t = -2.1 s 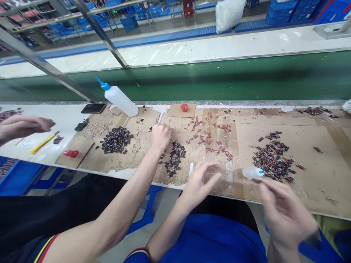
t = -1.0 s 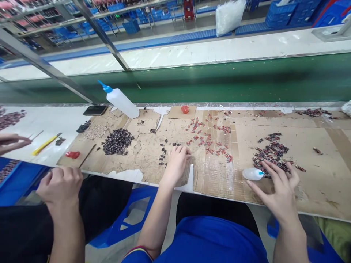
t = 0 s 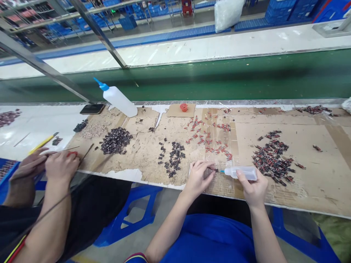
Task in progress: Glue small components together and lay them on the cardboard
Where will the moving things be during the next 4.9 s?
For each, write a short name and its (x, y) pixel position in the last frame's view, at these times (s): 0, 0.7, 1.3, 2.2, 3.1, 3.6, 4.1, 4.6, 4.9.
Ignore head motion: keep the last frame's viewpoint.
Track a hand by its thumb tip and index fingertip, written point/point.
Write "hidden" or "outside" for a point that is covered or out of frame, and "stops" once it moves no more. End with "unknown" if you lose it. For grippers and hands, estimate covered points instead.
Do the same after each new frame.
small glue bottle with blue tip: (241, 172) (240, 171) (241, 171) (244, 162) stops
small black component: (216, 170) (215, 170) (215, 170) (216, 171) (219, 172) (220, 173) (222, 176) hidden hidden
left hand: (213, 172)/(216, 165) (213, 172)/(216, 167) (213, 172)/(217, 167) (204, 152)/(206, 154) (216, 171)/(221, 170) (218, 173)/(223, 173) (223, 178)/(225, 177) (185, 155)/(184, 154) (185, 154)/(187, 156)
right hand: (236, 169)/(239, 175) (237, 167)/(238, 174) (238, 166)/(240, 172) (233, 177)/(241, 175) (222, 173)/(219, 171) (222, 174)/(219, 172) (226, 179)/(223, 175) (261, 171)/(277, 160) (237, 164)/(243, 159)

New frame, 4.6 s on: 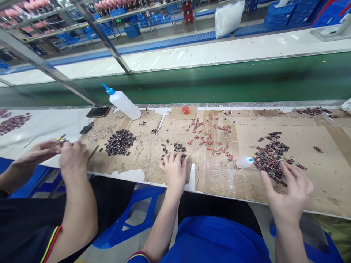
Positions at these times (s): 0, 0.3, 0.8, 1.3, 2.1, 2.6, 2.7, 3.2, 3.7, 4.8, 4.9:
small glue bottle with blue tip: (245, 162) (244, 165) (258, 171) (243, 172) (242, 171) (251, 171) (255, 166) (250, 162) stops
left hand: (186, 156)/(186, 155) (187, 155)/(189, 157) (219, 170)/(221, 173) (215, 173)/(218, 170) (216, 173)/(218, 171) (216, 173)/(218, 171) (216, 173)/(218, 170) (210, 153)/(213, 156) (218, 170)/(221, 168) (219, 174)/(223, 174) (218, 174)/(222, 174)
right hand: (261, 171)/(277, 160) (237, 165)/(244, 160) (257, 169)/(256, 168) (238, 167)/(238, 172) (238, 166)/(238, 169) (248, 166)/(248, 168) (248, 166)/(256, 166) (243, 168)/(274, 166) (226, 171)/(224, 170) (222, 174)/(220, 173) (222, 176)/(220, 174)

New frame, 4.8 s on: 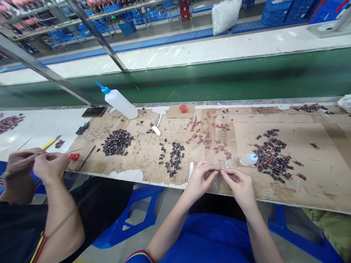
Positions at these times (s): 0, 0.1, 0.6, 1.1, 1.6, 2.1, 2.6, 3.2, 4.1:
small glue bottle with blue tip: (248, 159) (248, 159) (248, 159) (248, 159) (245, 166) (238, 169) (235, 169) (237, 168) (253, 169)
small black component: (219, 171) (219, 172) (229, 174) hidden hidden hidden hidden hidden hidden
small red component: (221, 169) (221, 170) (231, 174) hidden hidden hidden hidden hidden hidden
left hand: (217, 172)/(221, 172) (216, 173)/(221, 172) (228, 176)/(232, 175) (182, 156)/(185, 154) (213, 167)/(216, 168) (211, 170)/(215, 166) (211, 170)/(215, 167) (211, 170)/(215, 167) (202, 149)/(206, 150)
right hand: (221, 172)/(219, 171) (220, 174)/(219, 172) (231, 177)/(228, 176) (251, 166)/(265, 155) (238, 169)/(244, 165) (234, 165)/(235, 168) (231, 164)/(230, 168) (233, 163)/(233, 167) (239, 168)/(261, 163)

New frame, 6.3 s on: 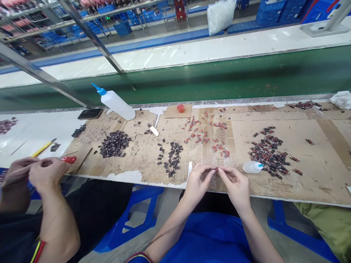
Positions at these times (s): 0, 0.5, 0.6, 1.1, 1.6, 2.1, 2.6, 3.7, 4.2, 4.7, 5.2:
small glue bottle with blue tip: (252, 167) (252, 167) (252, 167) (252, 167) (252, 167) (260, 169) (260, 170) (236, 168) (237, 167) (239, 167) (248, 163)
small red component: (218, 168) (214, 169) (216, 171) (287, 170) hidden hidden hidden hidden hidden hidden hidden
left hand: (214, 171)/(217, 170) (211, 172)/(214, 169) (212, 174)/(216, 172) (224, 177)/(223, 161) (206, 150)/(210, 149) (178, 147)/(182, 148) (180, 145)/(183, 144) (211, 168)/(214, 166) (211, 167)/(213, 166) (211, 168)/(213, 166) (221, 157)/(221, 156)
right hand: (218, 170)/(216, 169) (215, 174)/(214, 172) (216, 175)/(214, 171) (289, 176)/(294, 169) (244, 170)/(250, 161) (248, 172)/(257, 165) (258, 169)/(258, 167) (232, 165)/(231, 171) (233, 164)/(232, 166) (236, 163)/(235, 168) (236, 163)/(255, 161)

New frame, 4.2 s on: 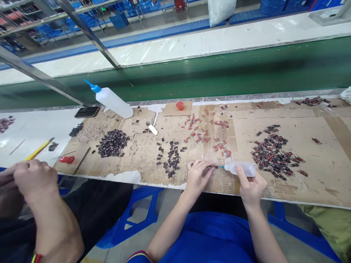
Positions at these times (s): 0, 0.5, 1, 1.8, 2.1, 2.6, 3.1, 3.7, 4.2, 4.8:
small glue bottle with blue tip: (240, 169) (241, 168) (252, 164) (247, 164) (247, 164) (247, 164) (247, 164) (247, 164) (246, 168) (242, 170)
small black component: (216, 167) (216, 166) (216, 167) (217, 167) (218, 166) (221, 170) (221, 174) hidden hidden hidden
small red component: hidden hidden hidden (224, 166) (224, 164) (223, 169) (224, 173) hidden hidden hidden
left hand: (212, 167)/(215, 167) (212, 168)/(215, 167) (223, 157)/(223, 156) (217, 170)/(218, 165) (215, 166)/(218, 167) (219, 170)/(223, 170) (221, 176)/(223, 174) (182, 150)/(185, 149) (209, 167)/(212, 168) (214, 170)/(217, 168)
right hand: (236, 165)/(234, 167) (239, 164)/(237, 169) (239, 164)/(259, 162) (224, 170)/(222, 168) (226, 169)/(224, 167) (223, 171)/(222, 169) (225, 176)/(222, 167) (250, 170)/(263, 153) (238, 173)/(248, 166) (239, 165)/(238, 170)

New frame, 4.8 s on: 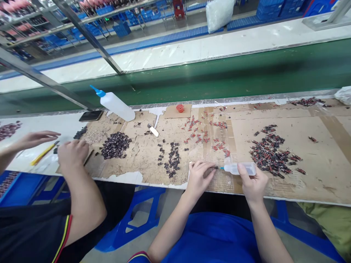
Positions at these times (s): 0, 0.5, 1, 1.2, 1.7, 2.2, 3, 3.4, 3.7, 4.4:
small glue bottle with blue tip: (240, 169) (237, 168) (236, 168) (243, 168) (248, 160) stops
small red component: hidden hidden hidden hidden hidden (224, 156) (222, 164) (220, 166) (219, 168) (269, 168)
left hand: (214, 170)/(217, 168) (214, 169)/(217, 167) (213, 170)/(217, 167) (213, 170)/(216, 167) (213, 145)/(217, 147) (221, 157)/(225, 159) (213, 168)/(217, 166) (216, 169)/(221, 168) (216, 170)/(220, 169) (208, 158)/(213, 146)
right hand: (238, 164)/(236, 169) (235, 162)/(234, 169) (235, 161)/(234, 168) (243, 162)/(241, 166) (239, 164)/(260, 163) (226, 175)/(239, 172) (224, 168)/(221, 165) (221, 169)/(219, 167) (219, 171)/(217, 169) (274, 172)/(276, 168)

